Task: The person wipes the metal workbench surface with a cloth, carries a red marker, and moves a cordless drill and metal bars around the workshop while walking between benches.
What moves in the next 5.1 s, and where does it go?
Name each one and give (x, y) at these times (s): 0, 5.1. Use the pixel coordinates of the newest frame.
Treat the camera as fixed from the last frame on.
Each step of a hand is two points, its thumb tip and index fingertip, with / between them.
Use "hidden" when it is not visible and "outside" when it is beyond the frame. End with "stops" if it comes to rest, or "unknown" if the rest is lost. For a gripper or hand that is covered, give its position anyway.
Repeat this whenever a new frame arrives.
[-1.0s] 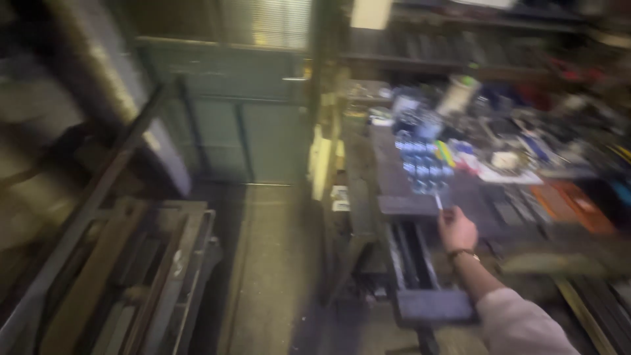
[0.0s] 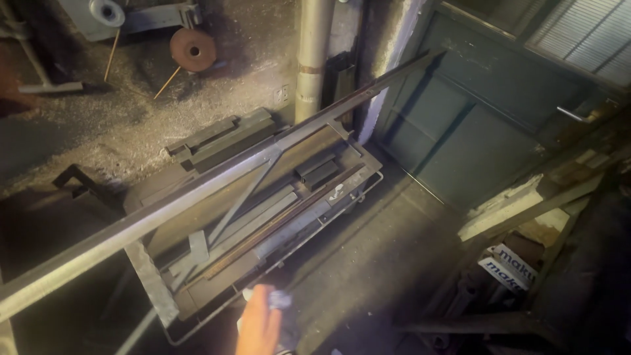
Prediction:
light grey cloth: (275, 301) outside
short square steel tube: (320, 174) outside

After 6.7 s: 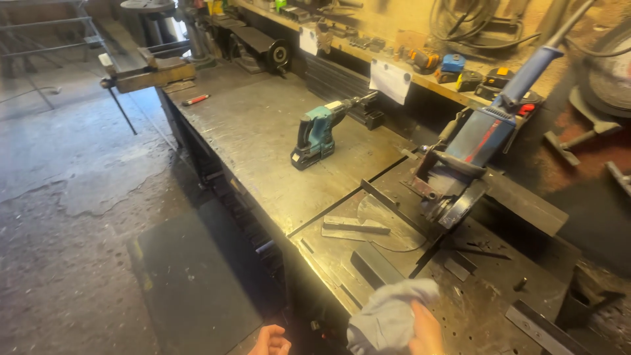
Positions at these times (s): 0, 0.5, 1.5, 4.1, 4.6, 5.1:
light grey cloth: (387, 318) outside outside hidden hidden outside
left hand: (287, 346)/(282, 333) (309, 336)/(308, 325) outside outside outside outside
right hand: (414, 304)/(410, 305) outside outside unknown

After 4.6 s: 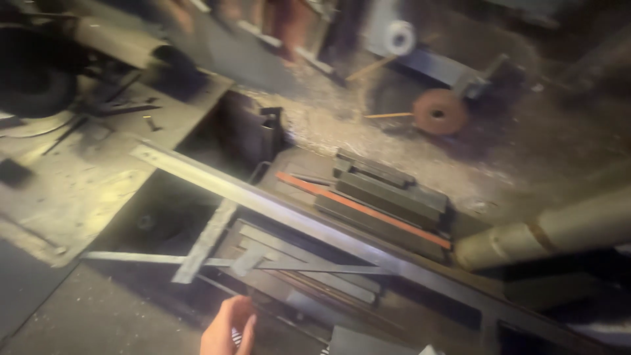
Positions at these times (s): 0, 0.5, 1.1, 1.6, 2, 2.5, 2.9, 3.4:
light grey cloth: hidden (284, 259) (103, 225) (117, 226) (264, 314) (447, 320) (481, 241) (446, 237)
grey square steel tube: hidden (221, 228) (37, 189) (58, 185) (58, 185) hidden hidden hidden
left hand: (252, 319)/(249, 303) (13, 315)/(5, 301) (36, 352)/(26, 345) unknown

